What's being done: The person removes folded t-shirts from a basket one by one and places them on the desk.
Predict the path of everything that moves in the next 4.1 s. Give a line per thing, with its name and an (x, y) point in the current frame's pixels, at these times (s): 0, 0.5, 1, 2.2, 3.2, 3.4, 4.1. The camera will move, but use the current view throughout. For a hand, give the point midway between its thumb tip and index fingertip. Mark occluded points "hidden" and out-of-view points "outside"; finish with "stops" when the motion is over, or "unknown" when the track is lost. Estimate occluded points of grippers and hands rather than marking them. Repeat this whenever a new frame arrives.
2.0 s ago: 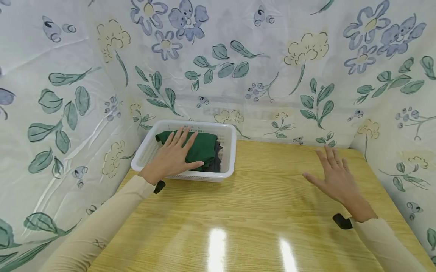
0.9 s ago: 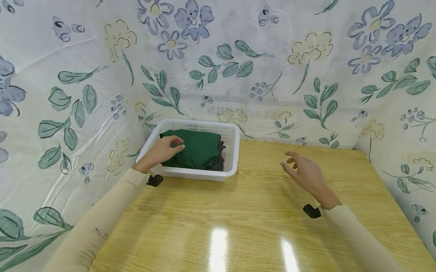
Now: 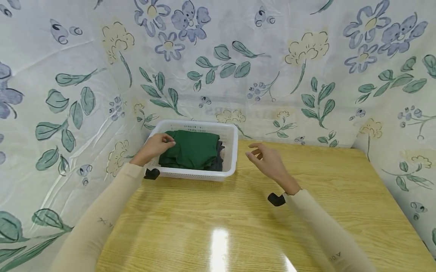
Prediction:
right hand: (236, 150) (221, 146) (205, 144) (192, 146) (192, 149) (192, 149) (196, 145)

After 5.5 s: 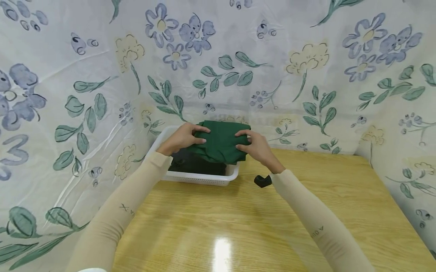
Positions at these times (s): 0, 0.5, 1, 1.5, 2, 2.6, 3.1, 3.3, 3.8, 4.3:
folded green t-shirt: (220, 141) (233, 139) (249, 138) (264, 141) (271, 146) (274, 155) (273, 161) stops
left hand: (198, 136) (210, 133) (226, 132) (241, 134) (249, 139) (253, 149) (252, 155) (251, 157) (249, 161) (249, 161)
right hand: (225, 141) (238, 139) (254, 139) (268, 142) (275, 147) (275, 155) (275, 159) (274, 159) (276, 162) (278, 162)

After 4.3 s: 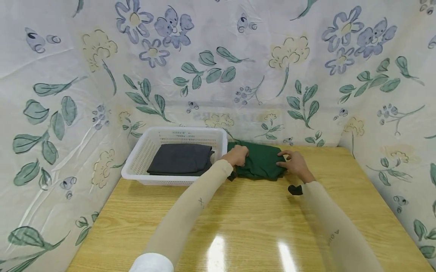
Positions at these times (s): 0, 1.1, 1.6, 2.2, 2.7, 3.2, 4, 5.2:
left hand: (235, 159) (231, 144) (213, 141) (186, 142) (166, 145) (153, 149) (154, 155) (155, 157)
right hand: (265, 159) (255, 150) (241, 147) (222, 147) (203, 149) (188, 158) (189, 159) (183, 157)

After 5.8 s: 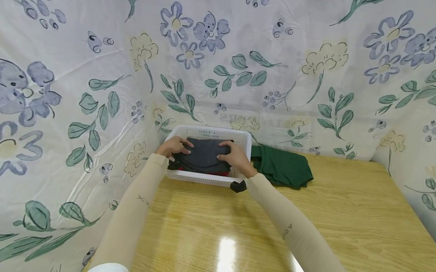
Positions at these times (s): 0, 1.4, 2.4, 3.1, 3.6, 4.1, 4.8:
folded dark gray t-shirt: (206, 155) (224, 143) (250, 140) (269, 142) (282, 147) (297, 149) (319, 157)
left hand: (182, 149) (196, 138) (220, 136) (238, 137) (251, 140) (266, 142) (287, 152)
right hand: (208, 150) (229, 139) (256, 139) (276, 143) (289, 147) (306, 151) (326, 157)

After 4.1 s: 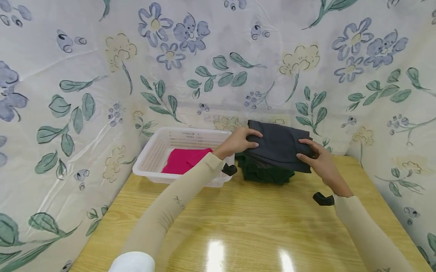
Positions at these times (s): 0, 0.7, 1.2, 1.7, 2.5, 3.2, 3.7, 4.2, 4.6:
folded dark gray t-shirt: (278, 146) (299, 152) (311, 157) (318, 161) (322, 166) (319, 169) stops
left hand: (249, 140) (269, 149) (282, 154) (291, 159) (290, 162) (287, 169) (285, 168) (281, 159) (273, 153)
right hand: (286, 147) (305, 152) (316, 157) (324, 161) (325, 166) (325, 168) (327, 163) (308, 153) (292, 149)

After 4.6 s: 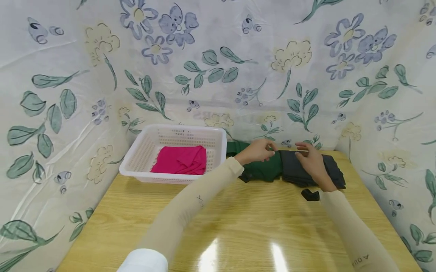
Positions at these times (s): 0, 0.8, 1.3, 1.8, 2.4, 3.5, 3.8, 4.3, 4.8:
left hand: (265, 152) (243, 145) (222, 140) (198, 138) (177, 138) (157, 147) (156, 153) (158, 156) (158, 160)
right hand: (283, 147) (257, 144) (239, 144) (220, 145) (199, 149) (180, 158) (181, 160) (180, 165) (178, 162)

